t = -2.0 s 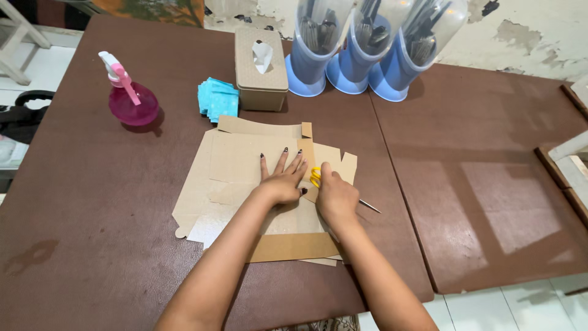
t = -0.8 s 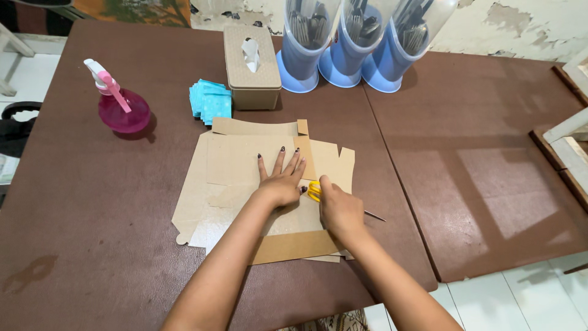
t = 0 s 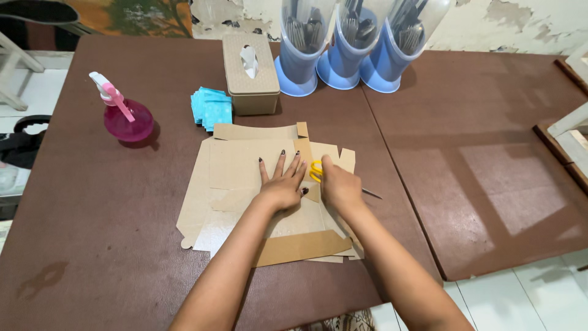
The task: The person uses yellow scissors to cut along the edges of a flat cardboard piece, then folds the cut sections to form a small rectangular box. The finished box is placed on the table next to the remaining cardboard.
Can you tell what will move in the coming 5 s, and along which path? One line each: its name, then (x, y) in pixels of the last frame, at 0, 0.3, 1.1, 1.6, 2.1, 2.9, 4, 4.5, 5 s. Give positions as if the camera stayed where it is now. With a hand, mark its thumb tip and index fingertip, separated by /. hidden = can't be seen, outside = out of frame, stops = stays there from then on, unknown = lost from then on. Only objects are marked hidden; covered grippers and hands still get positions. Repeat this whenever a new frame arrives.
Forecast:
yellow-handled scissors: (332, 178) (331, 195) (331, 183) (353, 195) (367, 188) (357, 197) (360, 199) (356, 203) (338, 220)
cardboard box blank with folded flaps: (271, 195) (269, 195) (271, 194) (270, 193) (273, 191) (265, 178) stops
left hand: (301, 189)/(304, 161) (298, 190)/(303, 161) (301, 191)/(304, 162) (314, 196)/(307, 160) (319, 242)/(326, 238) (318, 234)/(311, 205) (317, 235)/(310, 201) (316, 238)/(315, 206) (313, 240)/(305, 212)
right hand: (325, 175)/(327, 167) (325, 193)/(325, 181) (327, 180)/(326, 173) (340, 190)/(348, 179) (354, 181)/(362, 171) (344, 193)/(352, 186) (359, 185)/(345, 180) (354, 190)/(337, 186) (326, 224)/(313, 202)

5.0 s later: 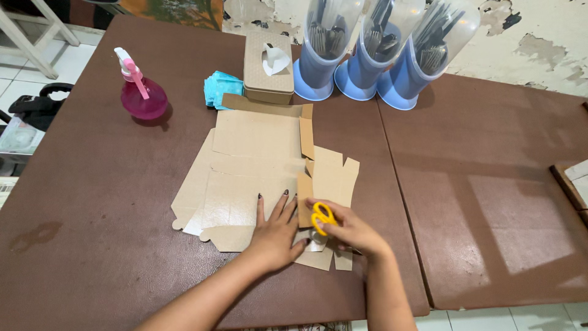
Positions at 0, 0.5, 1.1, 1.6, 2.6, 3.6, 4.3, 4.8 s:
yellow-handled scissors: (330, 226) (329, 229) (346, 205) (327, 196) (327, 207) (324, 181) (326, 202) (327, 213)
left hand: (302, 244)/(299, 214) (304, 204)/(316, 175) (299, 189)/(302, 167) (299, 189)/(301, 165) stops
right hand: (317, 228)/(307, 206) (312, 230)/(306, 210) (333, 201)/(343, 189) (321, 197)/(320, 185) (320, 206)/(322, 195) (319, 184)/(317, 171) (322, 201)/(319, 189) (320, 211)/(319, 200)

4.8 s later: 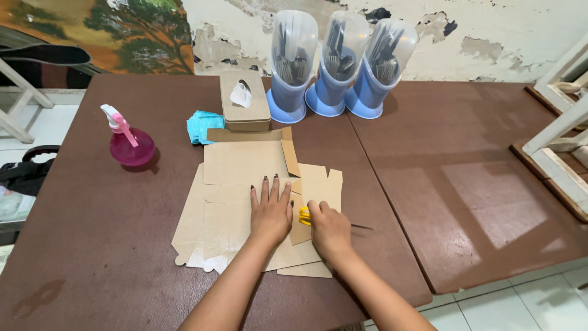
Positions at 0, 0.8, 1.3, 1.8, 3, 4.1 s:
yellow-handled scissors: (322, 220) (325, 237) (324, 227) (315, 196) (316, 190) (322, 220)
right hand: (315, 220)/(312, 209) (317, 237)/(316, 228) (317, 225)/(315, 215) (310, 195)/(308, 184) (310, 191)/(306, 179) (316, 218)/(312, 208)

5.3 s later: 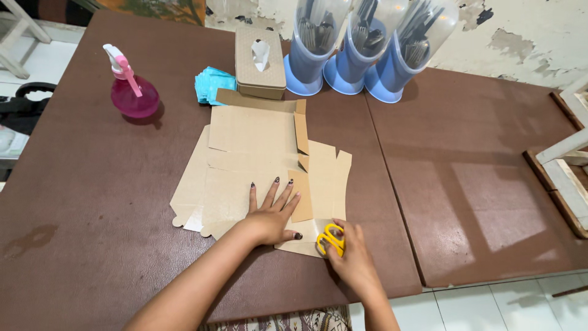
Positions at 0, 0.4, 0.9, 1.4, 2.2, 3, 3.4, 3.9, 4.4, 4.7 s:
yellow-handled scissors: (338, 247) (323, 272) (333, 237) (333, 236) (326, 208) (334, 235) (328, 212) (341, 216) (371, 164) (373, 169)
left hand: (297, 239)/(297, 194) (301, 230)/(296, 192) (301, 238)/(296, 192) (300, 238)/(297, 191) (301, 238)/(296, 192) (301, 237)/(297, 191) (302, 237)/(298, 191) (302, 236)/(297, 190) (303, 210)/(288, 177) (301, 210)/(295, 184)
right hand: (329, 245)/(336, 220) (319, 278)/(311, 236) (326, 236)/(326, 226) (329, 237)/(327, 223) (319, 208)/(318, 197) (327, 234)/(327, 223) (321, 212)/(320, 200) (334, 216)/(337, 201) (368, 168)/(370, 145) (368, 169)/(371, 152)

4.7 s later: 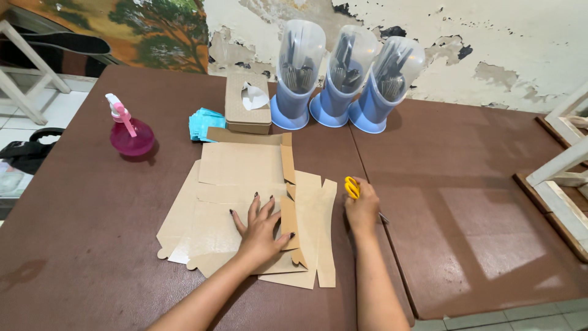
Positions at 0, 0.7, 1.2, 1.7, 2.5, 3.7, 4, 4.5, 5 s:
yellow-handled scissors: (359, 196) (400, 200) (373, 198) (329, 202) (318, 195) (311, 185) stops
cardboard box blank with folded flaps: (244, 200) (292, 218) (279, 250) stops
left hand: (288, 238)/(283, 211) (239, 240)/(252, 230) (217, 206)/(217, 209) (289, 204)/(285, 177) (296, 205)/(292, 181) (297, 206)/(288, 178) stops
right hand: (354, 196)/(356, 179) (394, 196)/(399, 187) (366, 194)/(368, 183) (326, 204)/(320, 188) (310, 196)/(308, 171) (305, 184)/(303, 171) (308, 182)/(306, 170) stops

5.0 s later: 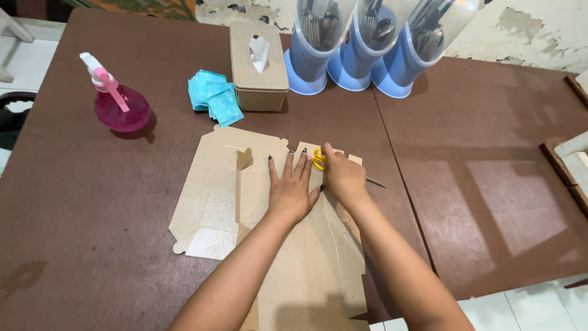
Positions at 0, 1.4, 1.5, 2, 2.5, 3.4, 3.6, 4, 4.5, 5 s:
yellow-handled scissors: (334, 166) (332, 156) (332, 162) (333, 161) (332, 152) (336, 174) (335, 178) (381, 177) (359, 186) (339, 205)
left hand: (317, 188)/(307, 156) (316, 189)/(306, 157) (316, 189)/(305, 158) (316, 190)/(307, 158) (317, 188)/(307, 157) (318, 188)/(308, 158) (319, 189)/(309, 156) (319, 191)/(321, 164) (318, 178)/(313, 137) (301, 186)/(307, 155)
right hand: (327, 165)/(327, 151) (326, 160)/(325, 135) (326, 168)/(325, 145) (326, 165)/(325, 145) (327, 157)/(325, 135) (329, 176)/(331, 159) (329, 177)/(333, 158) (359, 177)/(379, 159) (340, 189)/(347, 187) (321, 217)/(322, 184)

